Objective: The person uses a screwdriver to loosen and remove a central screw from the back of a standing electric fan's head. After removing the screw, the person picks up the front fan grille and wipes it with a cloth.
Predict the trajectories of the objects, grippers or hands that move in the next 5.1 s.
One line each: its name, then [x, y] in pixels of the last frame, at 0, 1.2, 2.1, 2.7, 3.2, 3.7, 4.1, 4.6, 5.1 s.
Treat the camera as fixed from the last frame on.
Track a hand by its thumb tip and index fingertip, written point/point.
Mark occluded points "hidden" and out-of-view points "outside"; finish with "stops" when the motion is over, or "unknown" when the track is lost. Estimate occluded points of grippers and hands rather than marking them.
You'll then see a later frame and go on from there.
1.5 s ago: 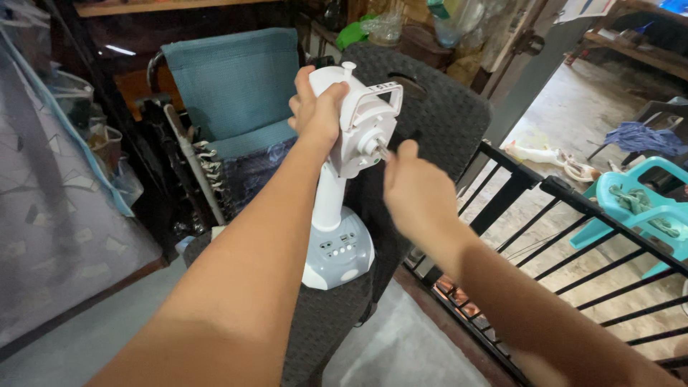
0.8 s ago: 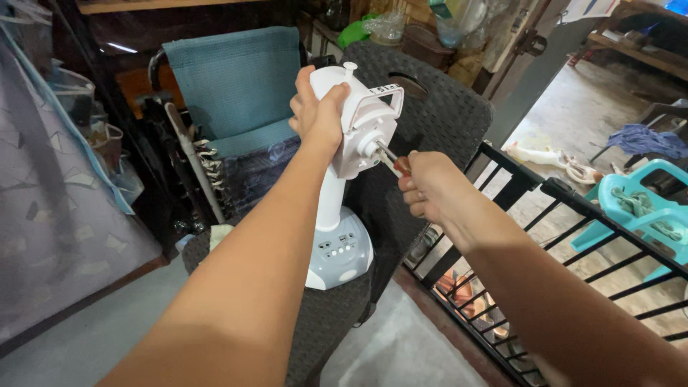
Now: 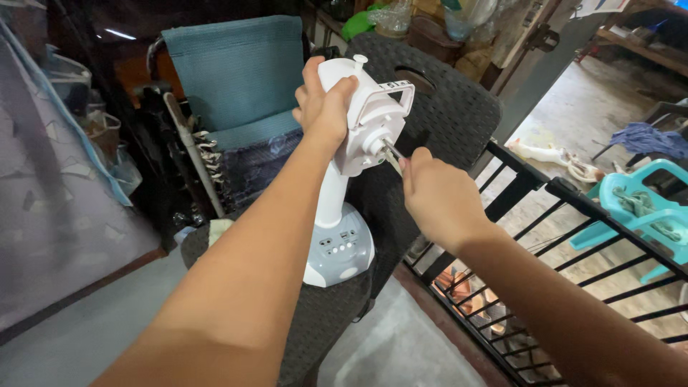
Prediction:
red-handled screwdriver: [401, 160] [396, 156] [416, 163] [402, 158] [403, 158] [404, 161] [403, 164] [413, 168] [410, 166]
right hand: [407, 165]/[421, 175] [400, 159]/[421, 174] [406, 165]/[415, 164] [409, 156]/[417, 175] [410, 145]/[412, 167] [406, 169]/[420, 170] [407, 154]/[406, 180] [419, 151]/[395, 182] [412, 170]/[424, 174]

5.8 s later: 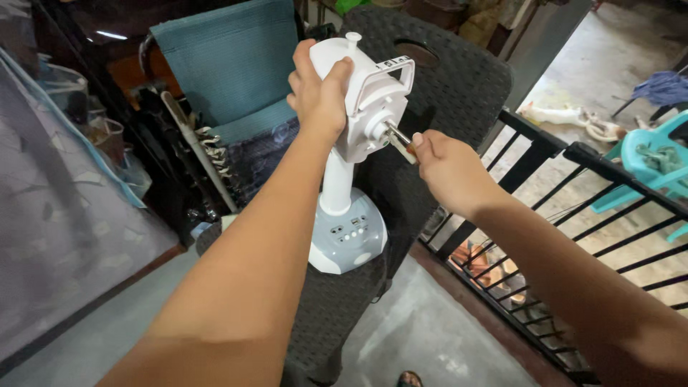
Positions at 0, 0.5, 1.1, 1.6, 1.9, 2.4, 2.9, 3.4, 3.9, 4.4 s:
red-handled screwdriver: [406, 142] [421, 141] [417, 147] [411, 148] [405, 140] [397, 146] [427, 125] [413, 118] [404, 105] [398, 107]
left hand: [350, 63]/[310, 39] [344, 54]/[303, 31] [370, 82]/[345, 56] [359, 77]/[339, 67] [363, 75]/[348, 70] [366, 78]/[344, 70] [377, 74]/[357, 60] [378, 71]/[360, 65] [371, 69]/[354, 65] [365, 69]/[347, 64]
right hand: [419, 133]/[418, 157] [426, 124]/[412, 156] [421, 153]/[427, 156] [414, 152]/[422, 155] [409, 134]/[407, 157] [400, 140]/[406, 155] [423, 128]/[425, 129] [410, 127]/[427, 129] [404, 112]/[411, 124] [403, 102]/[402, 105]

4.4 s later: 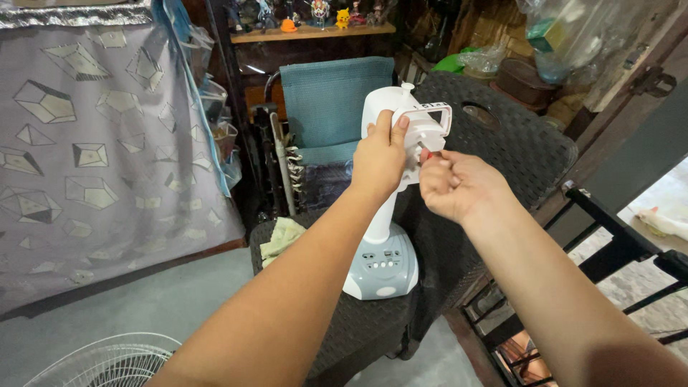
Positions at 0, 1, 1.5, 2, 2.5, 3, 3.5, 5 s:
red-handled screwdriver: [428, 155] [439, 163] [435, 157] [430, 152] [477, 162] [450, 184] [357, 307] [348, 310]
pale green cloth: [282, 239] [282, 239] [282, 239] [282, 239] [282, 239] [282, 239] [282, 239] [301, 233]
white wire fan grille with slotted hub: [113, 365] [113, 365] [113, 365] [113, 365] [113, 365] [113, 365] [113, 365] outside
left hand: [403, 119]/[394, 115] [408, 122]/[399, 115] [410, 120]/[401, 117] [405, 117]/[395, 114] [398, 157]/[373, 147] [379, 166]/[371, 170] [276, 306]/[283, 319] outside
right hand: [434, 152]/[430, 153] [432, 170]/[450, 169] [430, 161]/[442, 168] [434, 148]/[425, 159] [482, 157]/[466, 176] [454, 160]/[443, 171] [353, 310]/[349, 314] [320, 256]/[326, 234]

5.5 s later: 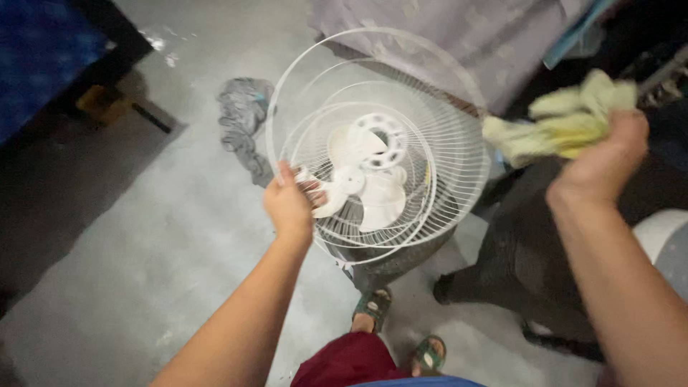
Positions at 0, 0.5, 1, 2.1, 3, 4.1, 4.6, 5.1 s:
pale green cloth: [564, 121] [502, 142] [684, 73] outside outside outside outside outside
white wire fan grille with slotted hub: [377, 141] [536, 132] outside outside outside [664, 76] [674, 64] outside
left hand: [280, 163]/[300, 171] [390, 120]/[409, 154] [506, 94]/[512, 131] [526, 42]/[543, 69] [534, 75]/[553, 103] [533, 17]/[524, 68] outside/[535, 32] outside/[687, 33]
right hand: [640, 120]/[639, 116] [421, 175]/[408, 140] [618, 42]/[628, 30] outside [674, 90]/[669, 89] outside [598, 278]/[619, 191] [663, 208]/outside

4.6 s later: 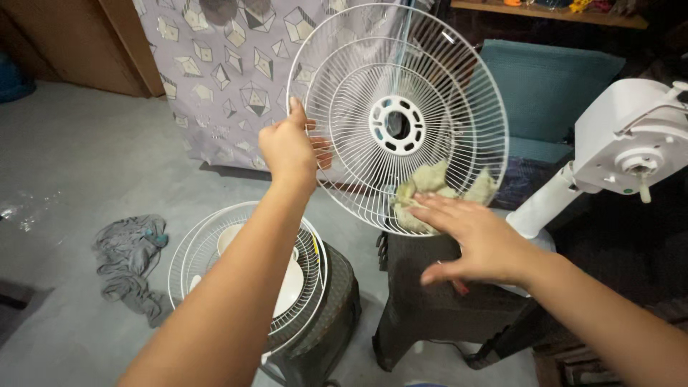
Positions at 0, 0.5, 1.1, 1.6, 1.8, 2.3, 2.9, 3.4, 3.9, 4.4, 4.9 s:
pale green cloth: [439, 196] [408, 187] [427, 131] [419, 164] [401, 157] [461, 187] [454, 201] [432, 209] [398, 198] [453, 159] [438, 232]
white wire fan grille with slotted hub: [397, 125] [430, 87] [398, 127] [407, 88] [403, 70] [402, 121] [393, 134] [400, 130] [441, 104] [418, 148] [421, 130]
left hand: [299, 96]/[317, 125] [382, 117]/[379, 111] [295, 126]/[332, 140] [286, 111]/[329, 117] [281, 91]/[324, 98] [293, 113]/[329, 131] [288, 133]/[323, 145] [288, 103]/[322, 128] [371, 143]/[385, 148] [323, 154]/[358, 163] [314, 142]/[352, 147]
right hand: [425, 270]/[411, 205] [416, 208]/[417, 191] [430, 152]/[422, 138] [415, 189]/[402, 158] [384, 177]/[373, 158] [477, 166]/[469, 161] [458, 163]/[453, 179] [433, 271]/[415, 217] [407, 221]/[401, 193] [444, 173]/[441, 172] [456, 235]/[453, 234]

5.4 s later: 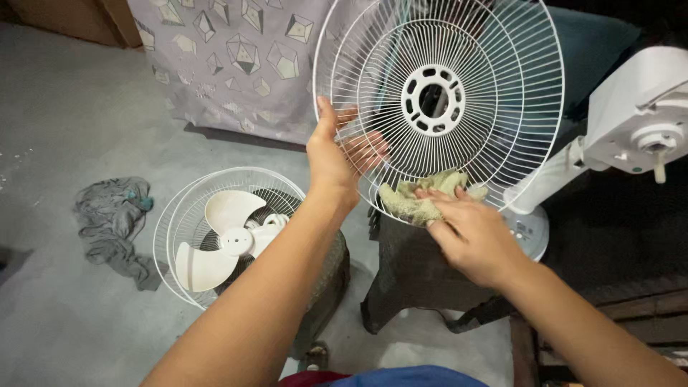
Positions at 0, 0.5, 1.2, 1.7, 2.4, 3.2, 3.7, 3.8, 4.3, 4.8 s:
pale green cloth: [425, 197] [413, 231] [433, 246] [474, 166] [465, 181] [456, 141] [377, 140] [463, 78] [403, 104] [474, 191]
white wire fan grille with slotted hub: [433, 100] [426, 113] [425, 137] [431, 140] [426, 144] [434, 130] [452, 136] [454, 145] [462, 162] [421, 139]
left hand: [318, 100]/[358, 111] [311, 107]/[350, 118] [318, 113]/[351, 130] [319, 111]/[351, 131] [315, 117]/[349, 139] [319, 125]/[359, 140] [336, 124]/[376, 139] [340, 125]/[375, 147] [346, 134]/[381, 155] [322, 119]/[351, 138]
right hand: [435, 226]/[422, 201] [445, 222]/[436, 225] [461, 247]/[441, 253] [473, 194]/[464, 170] [503, 148]/[486, 142] [448, 181]/[448, 137] [398, 165]/[390, 162] [448, 135]/[444, 126] [407, 120]/[406, 111] [471, 209]/[487, 186]

